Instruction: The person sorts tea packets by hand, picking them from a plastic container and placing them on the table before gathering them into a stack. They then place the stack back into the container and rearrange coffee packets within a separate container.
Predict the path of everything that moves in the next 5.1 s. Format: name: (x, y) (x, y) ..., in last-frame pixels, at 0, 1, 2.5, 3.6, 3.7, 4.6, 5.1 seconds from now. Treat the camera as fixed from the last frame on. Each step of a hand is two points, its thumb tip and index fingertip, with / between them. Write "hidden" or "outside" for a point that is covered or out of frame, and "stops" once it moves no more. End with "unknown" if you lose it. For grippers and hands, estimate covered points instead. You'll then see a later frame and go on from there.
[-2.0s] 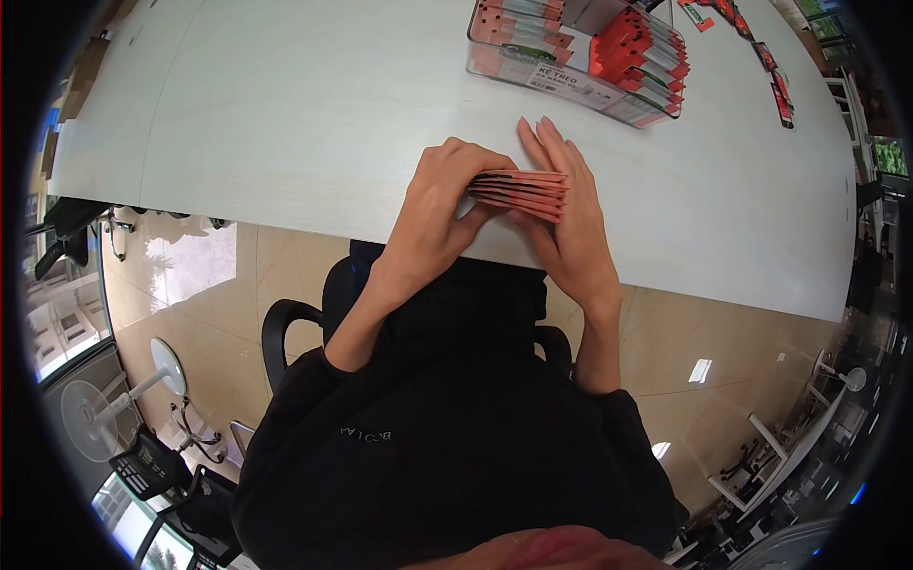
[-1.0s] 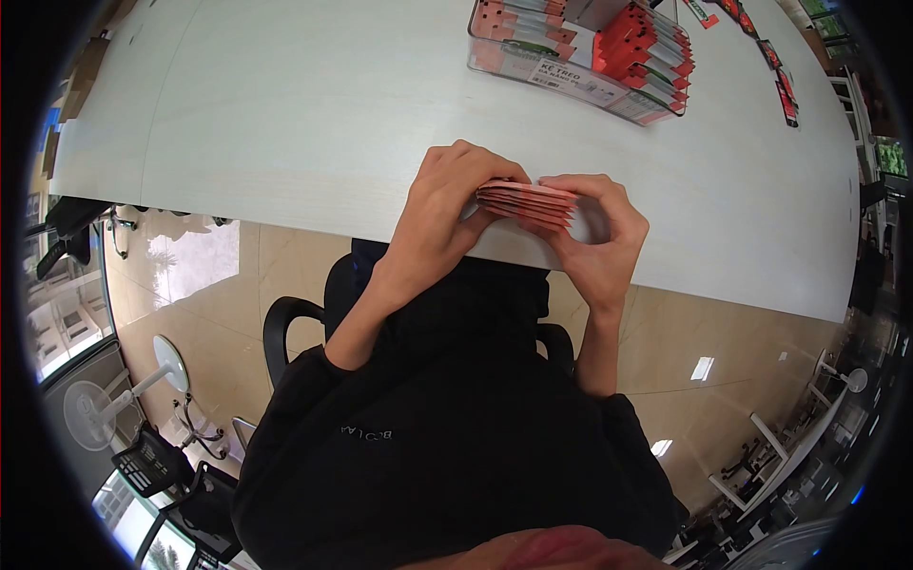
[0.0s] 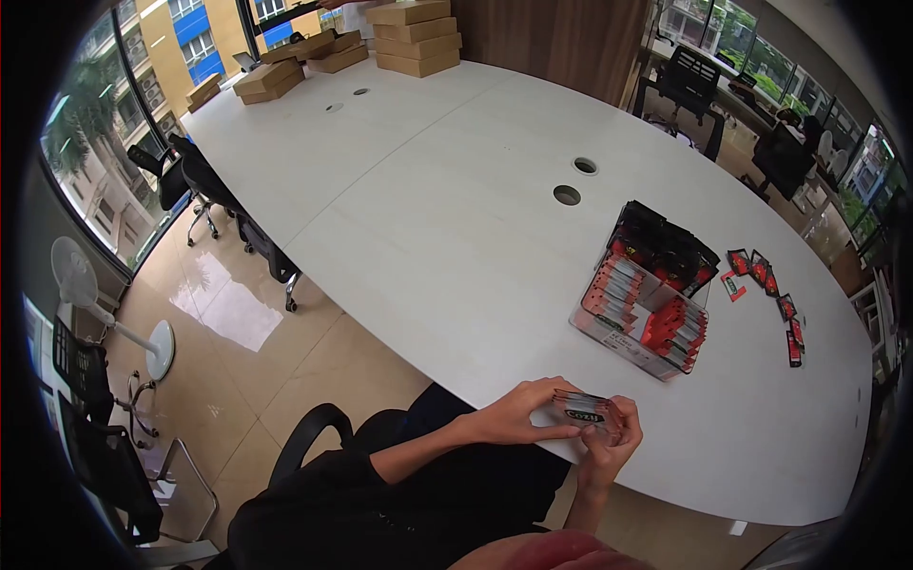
stack of pink Cozy tea packets: (583, 410) (592, 422) (589, 418) (671, 281) (669, 283) (646, 309) (644, 303)
left hand: (573, 431)/(581, 403) (565, 447)/(566, 423) (566, 430)/(570, 409) (575, 415)/(573, 374) (568, 412)/(573, 376) (577, 415)/(574, 385) (571, 414)/(574, 389)
right hand: (575, 425)/(603, 408) (576, 442)/(606, 406) (616, 421)/(615, 401) (681, 262)/(686, 257) (676, 263)/(685, 260) (655, 306)/(663, 280) (663, 314)/(658, 272)

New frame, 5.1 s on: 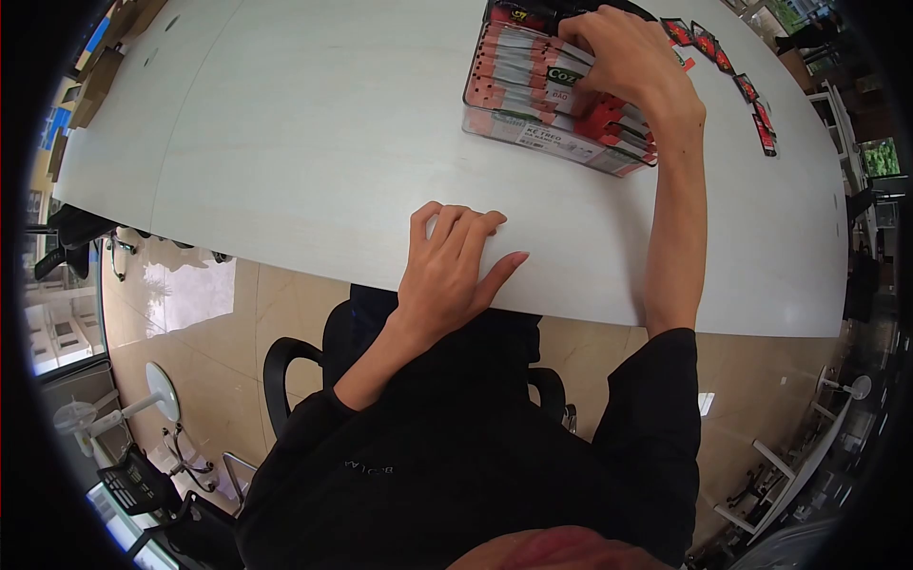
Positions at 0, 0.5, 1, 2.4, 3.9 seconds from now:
red Cozy tea packet: (685, 61) (685, 61) (685, 61) (680, 122) (633, 121)
right hand: (596, 93)/(573, 43) (581, 76)/(586, 43) (687, 135)/(693, 116) (661, 132)/(667, 105) (643, 116)/(644, 95)

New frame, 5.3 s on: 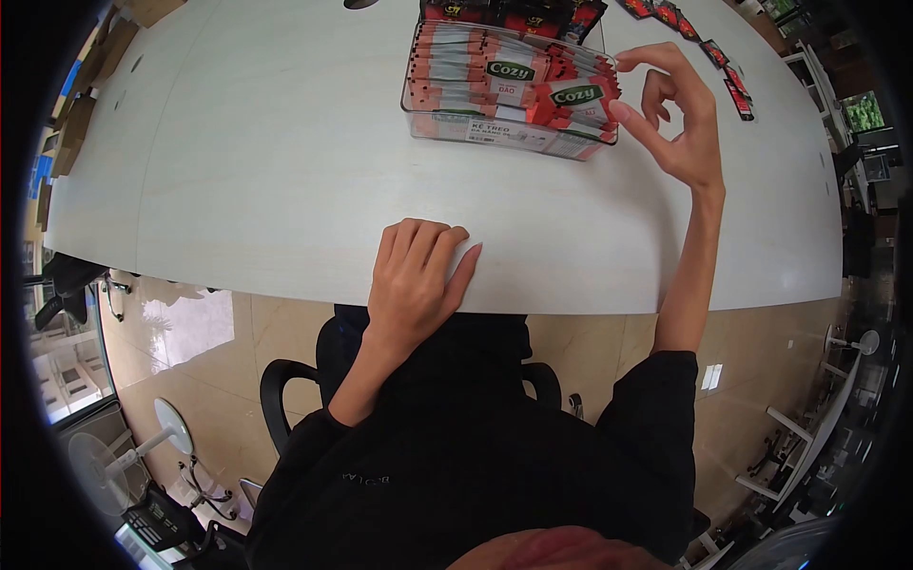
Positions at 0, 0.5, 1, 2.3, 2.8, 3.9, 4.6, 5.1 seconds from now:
red Cozy tea packet: (573, 101) (535, 110) (578, 95) (582, 112) (578, 114) (578, 114) hidden hidden
red Cozy tea packet: hidden hidden hidden hidden hidden (613, 40) (630, 68) (636, 95)
right hand: (611, 101)/(616, 82) (541, 117)/(531, 97) (605, 85)/(594, 46) (598, 112)/(606, 103) (651, 64)/(649, 56) (596, 36)/(602, 16) (624, 75)/(629, 50) (648, 73)/(644, 77)

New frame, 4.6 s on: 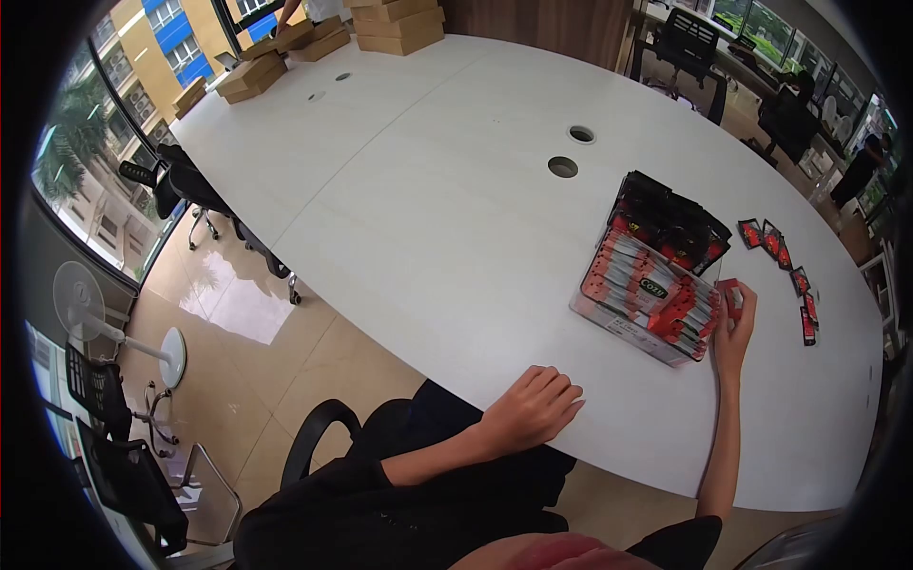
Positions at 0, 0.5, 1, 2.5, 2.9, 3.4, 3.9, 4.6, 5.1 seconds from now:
red Cozy tea packet: (729, 296) (726, 319) (723, 356) (586, 397) (586, 397) (577, 393) (590, 387) (584, 390) (672, 352)
left hand: (576, 405)/(572, 396) (575, 399)/(568, 390) (576, 402)/(569, 390) (573, 405)/(567, 393) (571, 402)/(566, 392) (562, 379)/(562, 367) (570, 387)/(576, 378) (568, 385)/(566, 379) (568, 394)/(570, 383)
right hand: (723, 302)/(733, 281) (740, 302)/(737, 304) (746, 328)/(733, 340) (656, 342)/(660, 310) (642, 346)/(647, 315) (603, 383)/(598, 368) (601, 384)/(606, 367) (605, 389)/(605, 374) (690, 357)/(702, 355)

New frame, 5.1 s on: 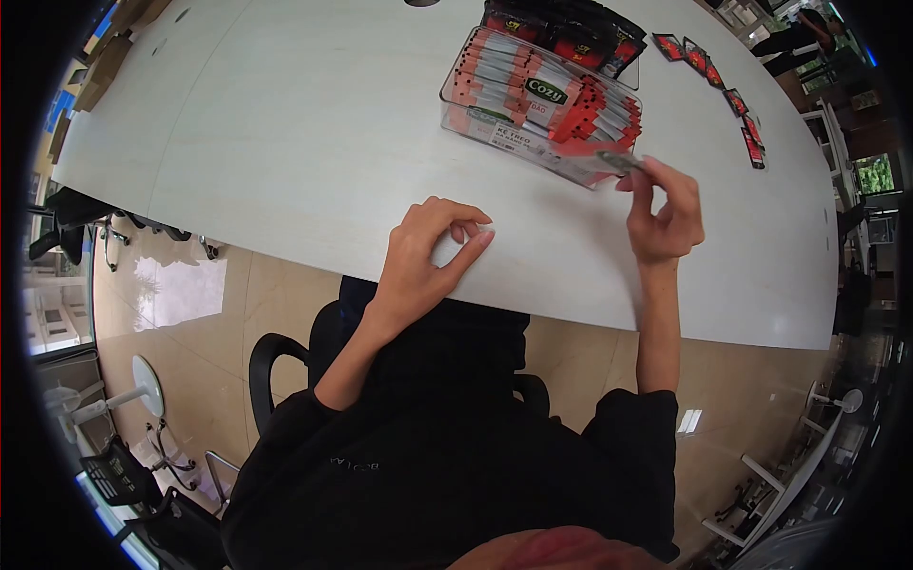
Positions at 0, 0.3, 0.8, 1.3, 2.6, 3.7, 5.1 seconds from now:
red Cozy tea packet: (599, 161) (605, 151) (614, 149) (599, 154) (589, 158) (594, 162) (597, 169)
left hand: (482, 237)/(481, 223) (512, 223)/(510, 206) (605, 126)/(608, 104) (580, 141)/(582, 127) (582, 144)/(570, 126) (575, 166)/(583, 138) (569, 167)/(581, 136)
right hand: (625, 167)/(640, 160) (638, 155)/(645, 143) (632, 152)/(639, 135) (618, 161)/(620, 144) (614, 160)/(612, 144) (583, 181)/(602, 130) (592, 182)/(605, 144)

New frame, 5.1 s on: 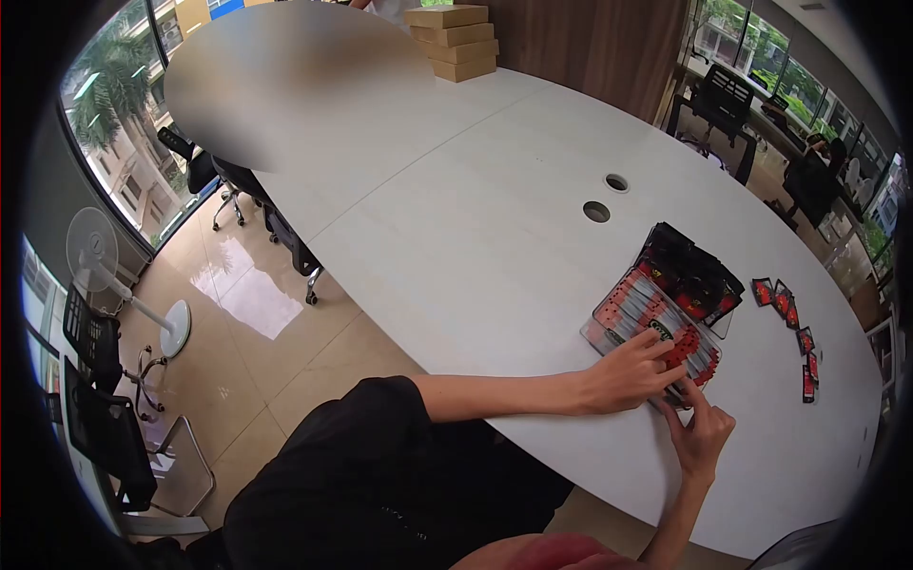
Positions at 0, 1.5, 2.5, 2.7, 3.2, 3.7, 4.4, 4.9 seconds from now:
red Cozy tea packet: hidden hidden hidden hidden hidden hidden (728, 322) (722, 365)
right hand: (667, 404)/(687, 378) (684, 394)/(693, 386) (683, 398)/(686, 387) (682, 397)/(685, 389) (683, 399)/(690, 391) (733, 345)/(739, 332) (726, 340)/(736, 327) (732, 367)/(745, 349)

